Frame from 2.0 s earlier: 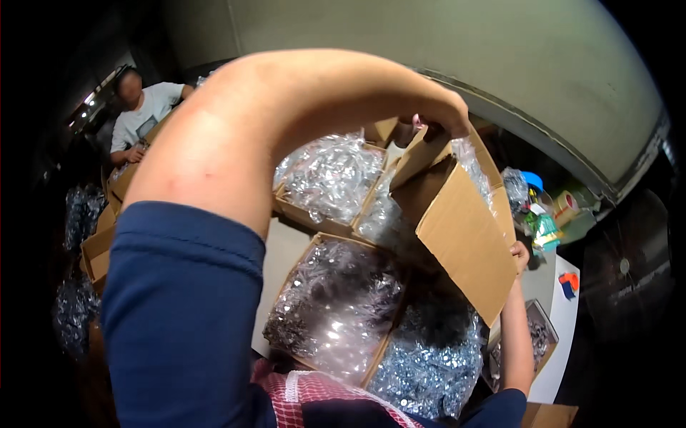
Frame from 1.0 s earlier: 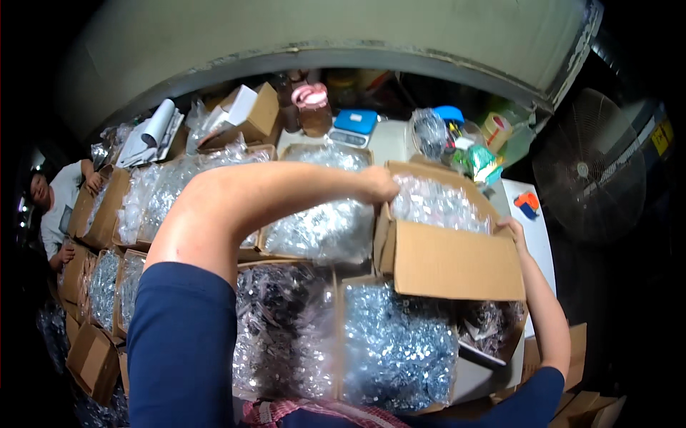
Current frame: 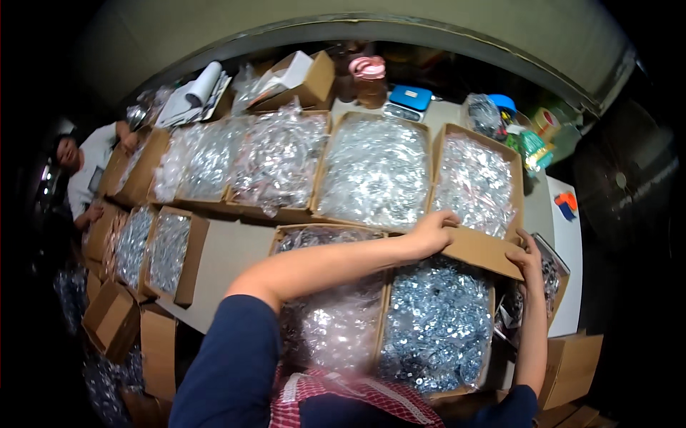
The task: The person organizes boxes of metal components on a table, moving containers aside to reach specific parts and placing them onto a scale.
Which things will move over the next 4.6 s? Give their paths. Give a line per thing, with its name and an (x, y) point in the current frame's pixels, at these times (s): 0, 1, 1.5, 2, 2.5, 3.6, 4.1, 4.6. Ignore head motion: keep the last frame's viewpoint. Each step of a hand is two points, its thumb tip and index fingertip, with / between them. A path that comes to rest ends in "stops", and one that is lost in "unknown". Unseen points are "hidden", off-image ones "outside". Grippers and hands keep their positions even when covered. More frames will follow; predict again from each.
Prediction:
open-flap cardboard box of pale pink bagged parts: (475, 187) (483, 171) (473, 179) (471, 196) (466, 190) (468, 198) stops
left hand: (450, 238)/(454, 220) (463, 217)/(461, 215) (446, 232)/(443, 225) (428, 242)/(422, 237) (229, 266)/(229, 259) (231, 301)/(222, 286) (233, 302)/(222, 286) (238, 215)/(226, 177)
right hand: (511, 253)/(517, 229) (502, 223)/(505, 220) (516, 213)/(525, 208) (512, 233)/(518, 232) (458, 218)/(465, 189) unknown

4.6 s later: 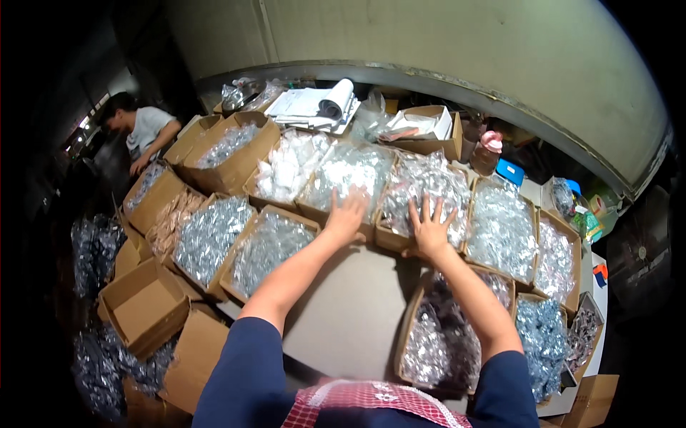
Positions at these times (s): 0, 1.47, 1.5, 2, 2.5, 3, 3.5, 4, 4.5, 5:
large cardboard box of clear-bagged silver parts: (502, 229) (500, 231) (500, 230) (495, 217) (496, 218) stops
blue digital scale: (509, 173) (509, 173) (509, 173) (509, 173) (507, 173) (534, 173) (347, 263) (344, 286) (347, 280) (347, 280)
left hand: (364, 240)/(366, 199) (478, 272)/(493, 247) (478, 271)/(493, 247) (480, 257)/(494, 227) (485, 263)/(498, 228) (482, 224)/(479, 195) (326, 267)/(322, 249) (321, 289)/(317, 273) (405, 275)/(404, 262) (397, 282)/(404, 264)
right hand: (411, 249)/(418, 201) (522, 286)/(522, 261) (522, 282)/(522, 259) (524, 206)/(521, 206) (507, 170)/(511, 178) (549, 184)/(543, 193) (558, 263)/(562, 253) (566, 267)/(570, 257) (547, 217)/(554, 218) (542, 195)/(544, 193)

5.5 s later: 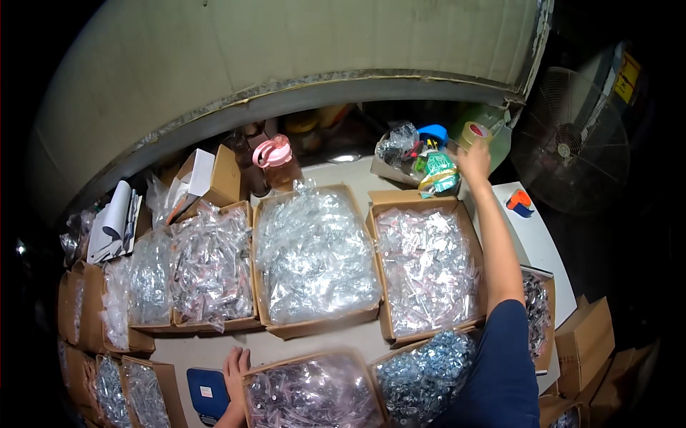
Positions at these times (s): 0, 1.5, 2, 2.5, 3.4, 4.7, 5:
open-flap cardboard box of pale pink bagged parts: (426, 267) (426, 267) (426, 267) (426, 267) (432, 265) (424, 227) (420, 219)
large cardboard box of clear-bagged silver parts: (316, 257) (316, 257) (316, 257) (316, 257) (316, 257) (316, 241) (315, 225)
small box of odds and ends with green packet: (416, 160) (395, 161) (392, 158) (383, 152) (393, 149) stops
left hand: (251, 369)/(246, 353) (254, 366)/(249, 351) (257, 370)/(250, 353) (255, 373)/(246, 359) (250, 362)/(248, 347) (317, 305)/(343, 260) (318, 285)/(337, 241)
right hand: (457, 151)/(468, 143) (406, 189)/(422, 189) (379, 184)/(399, 172) (377, 168)/(392, 160) (487, 328)/(481, 313) (421, 281)/(422, 267) (426, 271)/(424, 246)

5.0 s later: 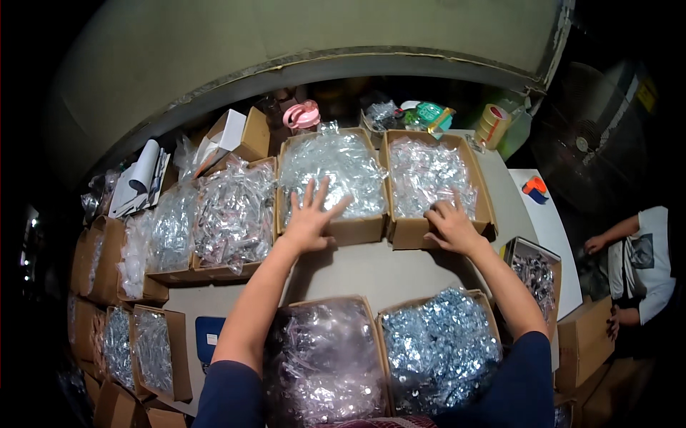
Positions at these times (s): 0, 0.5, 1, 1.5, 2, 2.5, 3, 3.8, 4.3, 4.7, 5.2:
large cardboard box of dark and pink bagged parts: (327, 362) (327, 362) (327, 362) (321, 365) (318, 359) (310, 358) (319, 317) (315, 328) stops
cardboard box of bluish metal parts: (439, 351) (439, 351) (439, 351) (446, 358) (436, 356) (432, 355) (430, 318) (438, 327) stops
left hand: (331, 241)/(352, 198) (339, 241)/(353, 197) (298, 309)/(295, 262) outside/(276, 415) (324, 425)/(267, 403) (319, 421)/(258, 402) (319, 379)/(265, 356) (301, 412)/(285, 402) stops
right hand: (435, 235)/(435, 210) (460, 221)/(467, 199) (488, 307)/(501, 260) (453, 423)/(488, 393) (453, 416)/(482, 387) (456, 415)/(477, 392) (445, 375)/(475, 339) (497, 331)/(511, 322) (504, 323)/(514, 311) (503, 328)/(515, 316) (518, 328)/(533, 314)

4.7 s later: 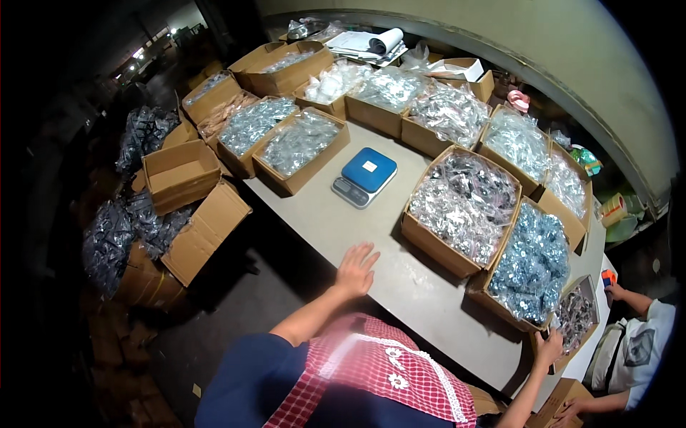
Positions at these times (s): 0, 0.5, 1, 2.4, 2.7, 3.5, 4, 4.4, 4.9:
small cardboard box of grey bagged parts: (300, 147) (300, 147) (297, 145) (317, 164) (336, 129) stops
black and yellow shoebox of bagged parts: (573, 318) (575, 321) (578, 311) (578, 311) (578, 311) (570, 321) (552, 342) (538, 346) (569, 344)
left hand: (371, 272)/(378, 253) (371, 268)/(379, 254) (321, 160)/(322, 150) (286, 186)/(296, 166) (305, 156)/(316, 131) (477, 348)/(507, 333) (513, 360)/(533, 346) (555, 304)/(559, 299) (584, 285)/(583, 280)
right hand: (539, 335)/(552, 332) (546, 345)/(561, 343) (545, 293)/(551, 284) (327, 209)/(336, 171) (343, 167)/(356, 140) (560, 351)/(552, 356) (535, 378)/(531, 379) (525, 379)/(517, 383) (554, 399)/(558, 396)

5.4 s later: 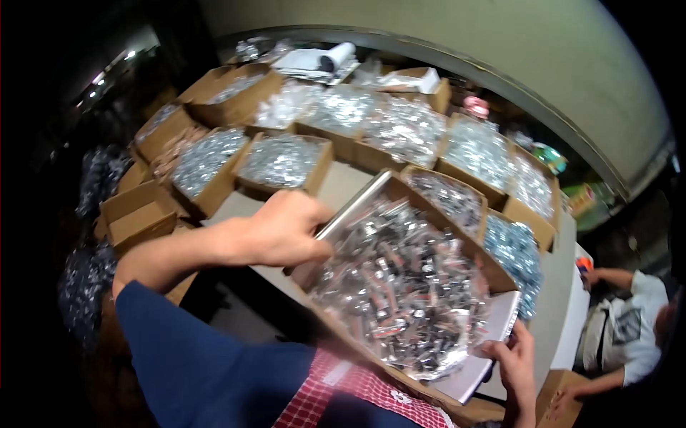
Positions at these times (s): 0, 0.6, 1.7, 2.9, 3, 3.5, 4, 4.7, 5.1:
large cardboard box of dark and pink bagged parts: (447, 198) (447, 198) (447, 198) (457, 220) (451, 226) (447, 230) (444, 232) (440, 236) (439, 238)
cardboard box of bluish metal parts: (512, 257) (512, 257) (512, 257) (508, 298) (509, 297) (507, 288) (516, 273) (516, 277) (517, 279)
black and yellow shoebox of bagged parts: (405, 287) (246, 224) (247, 214) stops
left hand: (327, 252)/(324, 236) (207, 220)/(204, 216) (362, 208)/(368, 194) (426, 198)/(422, 184) (421, 195)/(418, 184) (387, 240)/(385, 229) (393, 237)/(387, 223) (404, 291)/(398, 292) (406, 293)/(400, 293)
right hand: (488, 345)/(492, 318) (291, 242)/(305, 233) (502, 275)/(513, 261) (542, 258)/(544, 255) (555, 268)/(557, 265) (495, 327)/(497, 326) (508, 303)/(511, 304) (481, 326)/(479, 332) (484, 325)/(482, 330)

